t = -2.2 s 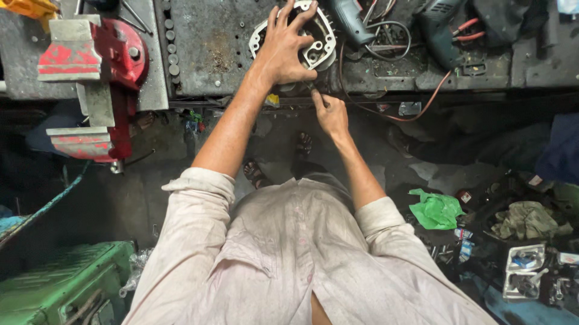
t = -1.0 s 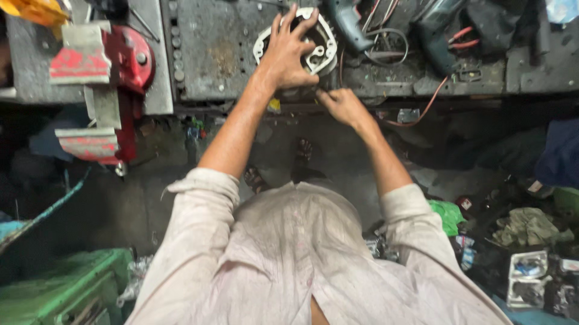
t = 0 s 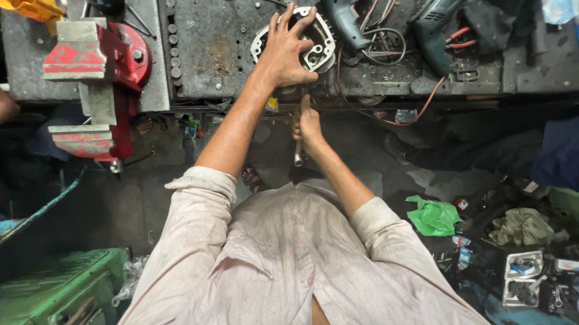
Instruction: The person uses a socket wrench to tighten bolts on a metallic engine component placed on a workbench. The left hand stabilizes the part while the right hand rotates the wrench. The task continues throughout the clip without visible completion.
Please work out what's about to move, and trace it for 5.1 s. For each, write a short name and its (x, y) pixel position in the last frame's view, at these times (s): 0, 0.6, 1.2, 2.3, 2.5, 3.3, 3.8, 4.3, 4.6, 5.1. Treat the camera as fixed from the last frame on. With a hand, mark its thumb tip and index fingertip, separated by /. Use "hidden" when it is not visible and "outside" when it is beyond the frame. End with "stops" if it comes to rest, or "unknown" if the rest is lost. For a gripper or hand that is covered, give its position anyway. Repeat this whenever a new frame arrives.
metal ring wrench: (301, 127) (342, 104) (299, 126) (291, 127) (283, 123) (315, 126) (289, 126) (346, 100) (334, 117) (292, 126)
right hand: (308, 95)/(302, 119) (319, 90)/(329, 99) (310, 94)/(302, 119) (306, 97)/(292, 116) (305, 93)/(286, 112) (310, 100)/(309, 123) (301, 98)/(288, 116) (320, 91)/(334, 98) (318, 96)/(325, 113) (302, 94)/(294, 116)

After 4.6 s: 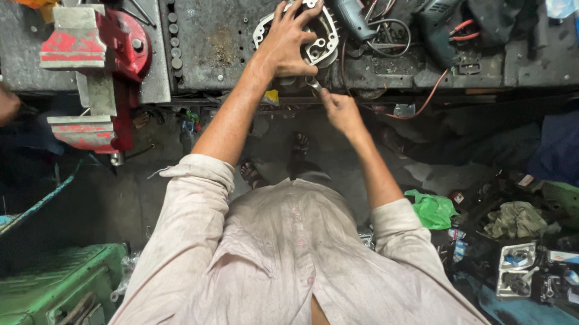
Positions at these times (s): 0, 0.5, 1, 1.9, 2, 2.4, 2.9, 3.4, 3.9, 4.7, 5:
metal ring wrench: (336, 110) (294, 119) (340, 105) (295, 118) (290, 117) (349, 89) (313, 115) (294, 118) (332, 111) (352, 81) (340, 105)
right hand: (320, 88)/(327, 106) (304, 86)/(296, 109) (322, 88)/(328, 98) (305, 90)/(294, 109) (301, 89)/(291, 108) (324, 82)/(334, 88) (313, 91)/(308, 112) (304, 87)/(297, 111) (321, 87)/(325, 101) (325, 77)/(335, 81) (322, 85)/(329, 98)

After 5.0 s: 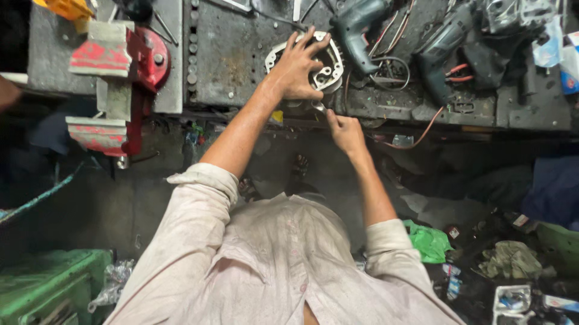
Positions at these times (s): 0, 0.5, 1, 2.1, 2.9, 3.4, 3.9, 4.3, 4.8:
metal ring wrench: (342, 132) (289, 138) (354, 112) (289, 136) (350, 117) (282, 135) (295, 139) (322, 133) (320, 137)
right hand: (326, 112)/(331, 125) (308, 115)/(293, 131) (328, 105)/(344, 113) (300, 116)/(289, 122) (337, 105)/(342, 114) (303, 115)/(287, 125) (306, 117)/(291, 129) (316, 113)/(312, 128) (320, 114)/(315, 131)

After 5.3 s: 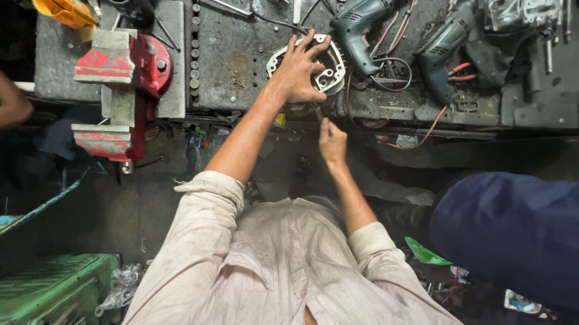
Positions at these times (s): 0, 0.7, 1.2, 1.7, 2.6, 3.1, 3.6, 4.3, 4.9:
metal ring wrench: (327, 137) (311, 142) (315, 140) (345, 123) (330, 132) (329, 135) (313, 138) (316, 132) (320, 118)
left hand: (319, 99)/(322, 73) (320, 98)/(322, 74) (318, 99)/(322, 75) (319, 98)/(320, 73) (317, 94)/(318, 69) (316, 96)/(316, 75) (322, 103)/(322, 77) outside outside
right hand: (324, 117)/(324, 129) (318, 124)/(308, 137) (317, 118)/(313, 129) (331, 108)/(333, 111) (325, 110)/(323, 118) (326, 114)/(325, 128) (315, 122)/(309, 131) (315, 138)/(314, 140) (316, 134)/(315, 137)

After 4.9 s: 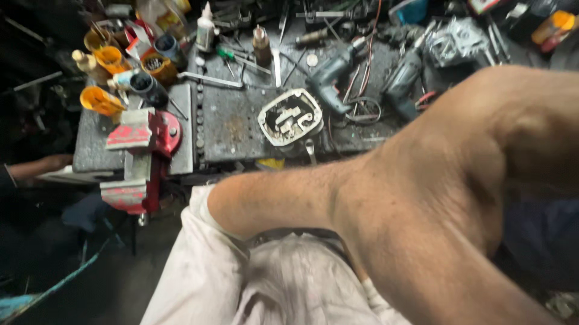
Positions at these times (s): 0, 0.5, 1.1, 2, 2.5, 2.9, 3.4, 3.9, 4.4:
metal ring wrench: (313, 160) (315, 167) (317, 175) (301, 183) (335, 166) (330, 170) (314, 178) (309, 179) (334, 167)
left hand: (567, 301)/outside outside (364, 129)/(359, 113) (319, 117)/(311, 93) (323, 126)/(313, 94) (325, 133)/(315, 94) (323, 132)/(315, 95) (320, 133)/(315, 97) (318, 133)/(316, 97)
right hand: (311, 175)/(312, 178) (322, 172)/(323, 176) (310, 174)/(314, 182) (301, 165)/(298, 176) (318, 157)/(327, 160) (313, 157)/(324, 167) (308, 162)/(308, 177) (304, 159)/(303, 170) (320, 161)/(325, 165)

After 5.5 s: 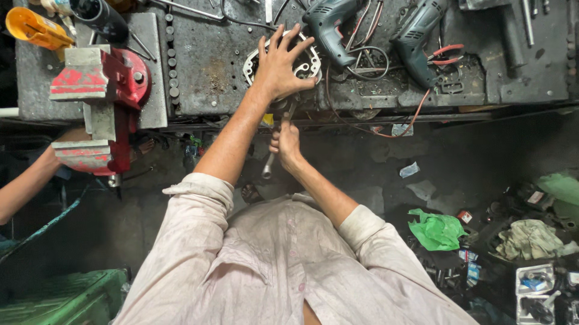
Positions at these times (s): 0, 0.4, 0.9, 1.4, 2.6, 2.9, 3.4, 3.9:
metal ring wrench: (280, 138) (341, 110) (291, 141) (302, 134) (280, 137) (326, 119) (316, 128) (293, 139)
right hand: (288, 115)/(283, 129) (319, 107)/(330, 107) (294, 123)/(289, 138) (297, 114)/(301, 131) (287, 117)/(280, 133) (307, 113)/(316, 117) (309, 119)/(315, 129) (296, 126)/(290, 139)

